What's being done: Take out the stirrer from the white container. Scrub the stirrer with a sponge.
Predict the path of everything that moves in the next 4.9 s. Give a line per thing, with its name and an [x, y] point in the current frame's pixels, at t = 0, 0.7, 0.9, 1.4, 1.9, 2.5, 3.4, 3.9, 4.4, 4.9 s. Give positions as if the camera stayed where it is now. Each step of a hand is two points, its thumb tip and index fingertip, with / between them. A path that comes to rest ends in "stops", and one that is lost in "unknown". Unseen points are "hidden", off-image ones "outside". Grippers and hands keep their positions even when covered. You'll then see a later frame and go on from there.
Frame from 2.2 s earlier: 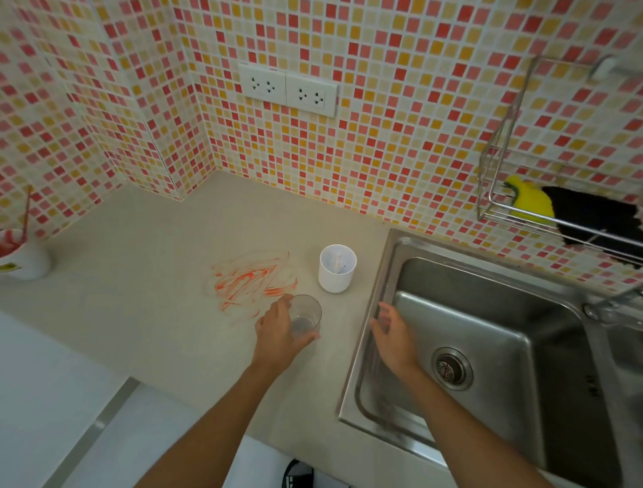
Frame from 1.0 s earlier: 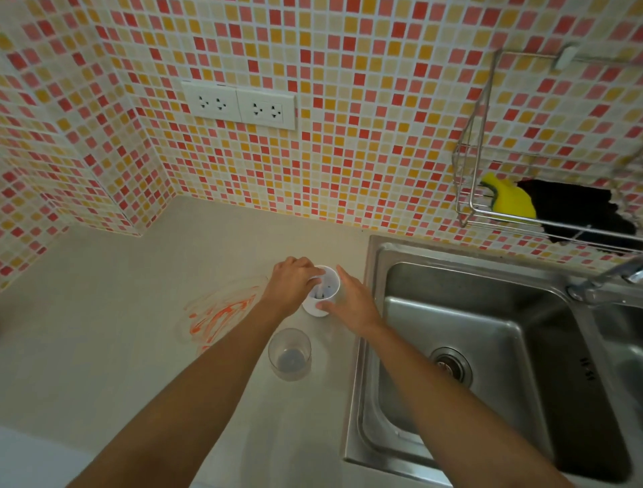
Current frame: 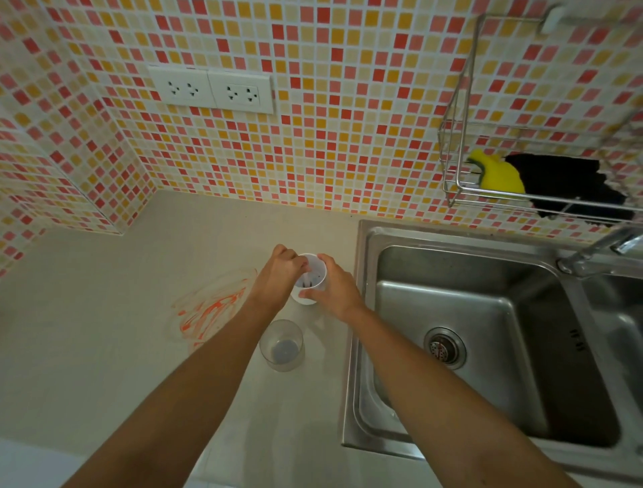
small white stirrer: [305, 277] [324, 257] [369, 258] [457, 247] [492, 239] [542, 250] [527, 266] [520, 274] [543, 262] [543, 270]
yellow sponge: [497, 175] [497, 175] [497, 175] [487, 166] [546, 177] [544, 251] [508, 276] [502, 270] [544, 256] [516, 262]
left hand: [290, 292]/[296, 277] [321, 241]/[313, 243] [361, 241]/[355, 242] [438, 232]/[440, 237] [468, 236]/[476, 243] [531, 247]/[539, 256] [524, 282]/[518, 281] [521, 284]/[517, 268] [526, 256]/[527, 267] [539, 262]/[529, 266]
right hand: [294, 288]/[316, 257] [349, 276]/[366, 237] [404, 260]/[413, 229] [489, 163]/[488, 166] [567, 186]/[569, 150] [546, 276]/[557, 242] [528, 288]/[520, 270] [518, 285]/[516, 272] [559, 275]/[563, 249] [538, 279]/[537, 264]

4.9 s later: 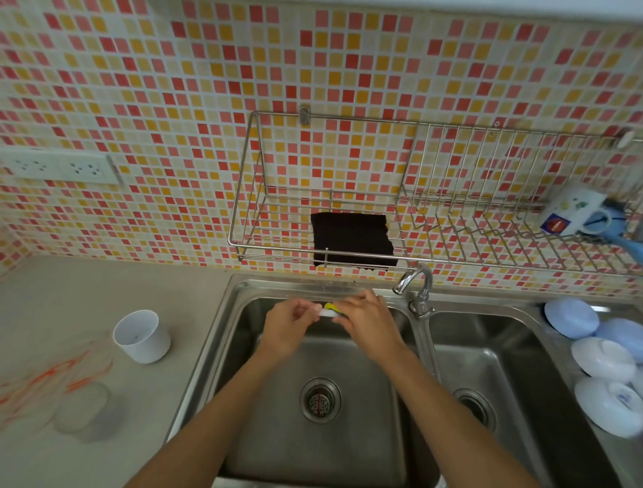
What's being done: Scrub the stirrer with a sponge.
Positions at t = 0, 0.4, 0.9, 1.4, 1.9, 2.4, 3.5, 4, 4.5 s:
small white stirrer: [327, 313] [323, 297] [315, 300] [323, 302] [331, 295] [300, 312] [291, 312] [300, 297] [315, 307]
yellow sponge: [333, 307] [333, 292] [326, 296] [329, 296] [353, 290] [318, 307] [310, 313] [320, 303] [295, 218]
left hand: [320, 306]/[318, 310] [320, 291]/[321, 301] [312, 291]/[319, 310] [317, 290]/[322, 309] [321, 296]/[317, 297] [290, 301]/[293, 318] [283, 303]/[285, 318] [289, 286]/[292, 303] [279, 282]/[281, 299]
right hand: [335, 322]/[335, 307] [334, 303]/[333, 281] [329, 318]/[326, 289] [331, 309]/[328, 291] [347, 297]/[345, 279] [320, 330]/[322, 302] [310, 337]/[313, 311] [325, 319]/[321, 293] [286, 219]/[294, 203]

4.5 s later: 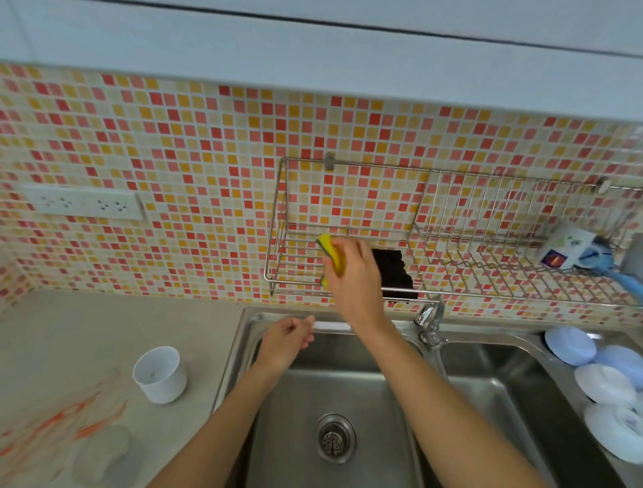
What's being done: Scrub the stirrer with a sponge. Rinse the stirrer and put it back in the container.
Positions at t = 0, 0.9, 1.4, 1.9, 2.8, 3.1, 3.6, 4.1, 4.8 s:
small white stirrer: [345, 340] [369, 357] [416, 351] [420, 347] [407, 358] [382, 388] [352, 431] [297, 401] [145, 371]
yellow sponge: [331, 256] [316, 265] stops
left hand: [310, 316]/[312, 332] [359, 352]/[360, 347] [410, 347]/[412, 340] [414, 339]/[416, 334] [404, 348]/[404, 342] [377, 374]/[378, 379] [352, 420]/[351, 421] [289, 391]/[288, 394] [136, 363]/[140, 361]
right hand: [325, 257]/[331, 242] [456, 343]/[456, 344] [438, 347]/[434, 337] [435, 340]/[430, 338] [444, 345]/[442, 340] [426, 370]/[434, 354] [390, 427]/[391, 403] [343, 443]/[338, 443] [144, 397]/[167, 359]

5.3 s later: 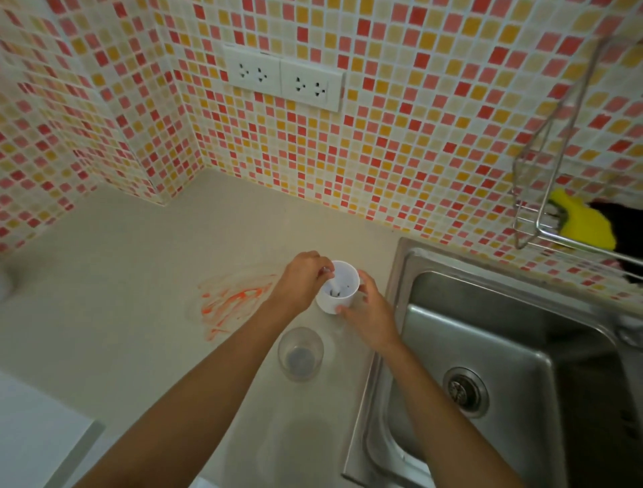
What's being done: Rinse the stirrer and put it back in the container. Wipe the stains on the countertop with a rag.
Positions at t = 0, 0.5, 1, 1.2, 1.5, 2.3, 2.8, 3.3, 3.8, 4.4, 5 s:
white cylindrical container: [338, 287] [338, 287] [341, 288] [339, 285] [363, 312] [296, 330] [305, 334] stops
small white stirrer: [333, 285] [334, 284] [338, 284] [340, 279] [353, 282] hidden hidden hidden hidden hidden hidden
black rag: [623, 236] [623, 236] [623, 236] [623, 236] [623, 236] [623, 236] [623, 236] [623, 236] [623, 236] [638, 247] outside
left hand: [328, 271]/[330, 270] [332, 265]/[334, 263] [338, 272]/[340, 268] [331, 271]/[331, 254] [261, 337]/[270, 313] [314, 362]/[300, 323] [319, 366]/[302, 322] [312, 373]/[300, 320] [443, 304]/[426, 245] outside [556, 291]/[522, 224]
right hand: [333, 307]/[351, 272] [334, 301]/[352, 271] [326, 300]/[349, 270] [322, 299]/[352, 268] [352, 308]/[373, 287] [290, 351]/[283, 298] [287, 337]/[303, 300] [281, 345]/[313, 287] [560, 315]/[571, 290] [598, 238]/[613, 222] outside

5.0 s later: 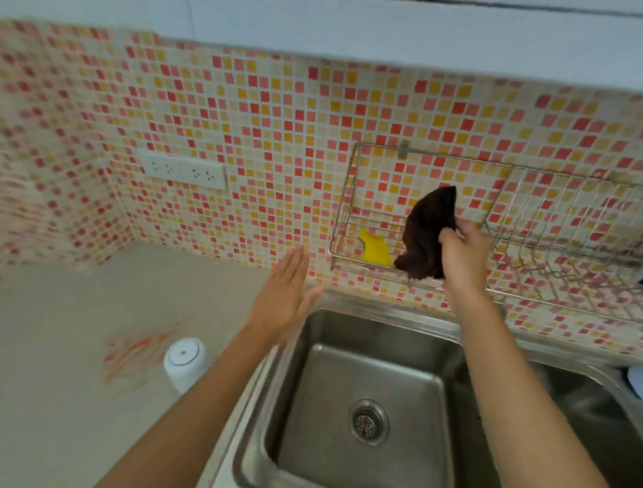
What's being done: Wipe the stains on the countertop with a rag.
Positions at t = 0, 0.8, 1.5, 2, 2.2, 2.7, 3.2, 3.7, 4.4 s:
white cylindrical container: [187, 364] [191, 362] [85, 292] [63, 289] [57, 292] [68, 290] [59, 279] [93, 278] [108, 287]
black rag: [427, 234] [269, 395] [162, 367] [155, 349] [235, 327] [258, 289] [180, 337] [230, 403] [205, 379]
left hand: [320, 287]/[304, 247] [203, 383]/[187, 344] [108, 311]/[75, 280] [87, 305]/[51, 278] [81, 308]/[47, 281] [91, 308]/[59, 279] [82, 297]/[50, 269] [114, 294]/[90, 272] [129, 305]/[104, 279]
right hand: [443, 231]/[437, 214] [240, 374]/[242, 348] [121, 352]/[129, 334] [108, 333]/[119, 315] [183, 309]/[200, 295] [210, 280]/[227, 271] [129, 320]/[149, 303] [176, 372]/[197, 349] [153, 355]/[175, 334]

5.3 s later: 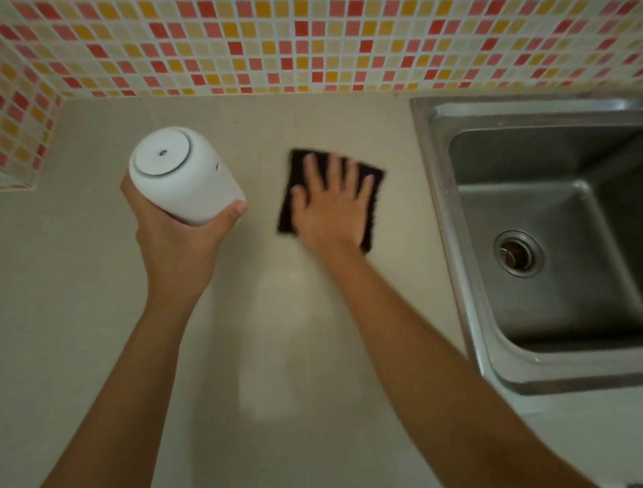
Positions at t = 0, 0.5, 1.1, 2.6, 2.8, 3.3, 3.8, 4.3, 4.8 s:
white cylindrical container: [185, 176] [202, 160] [211, 177] [292, 245] stops
black rag: [331, 199] [401, 214] [324, 218] [433, 287] [465, 285] outside outside outside outside
left hand: [245, 202]/[152, 157] [262, 187]/[172, 146] [268, 199]/[176, 169] [334, 338]/[312, 302] [451, 245]/[416, 215] outside outside outside outside
right hand: [300, 190]/[315, 158] [377, 202]/[388, 172] [292, 213]/[300, 179] [424, 284]/[440, 241] [451, 285]/[522, 222] [640, 238]/[631, 206] outside outside outside

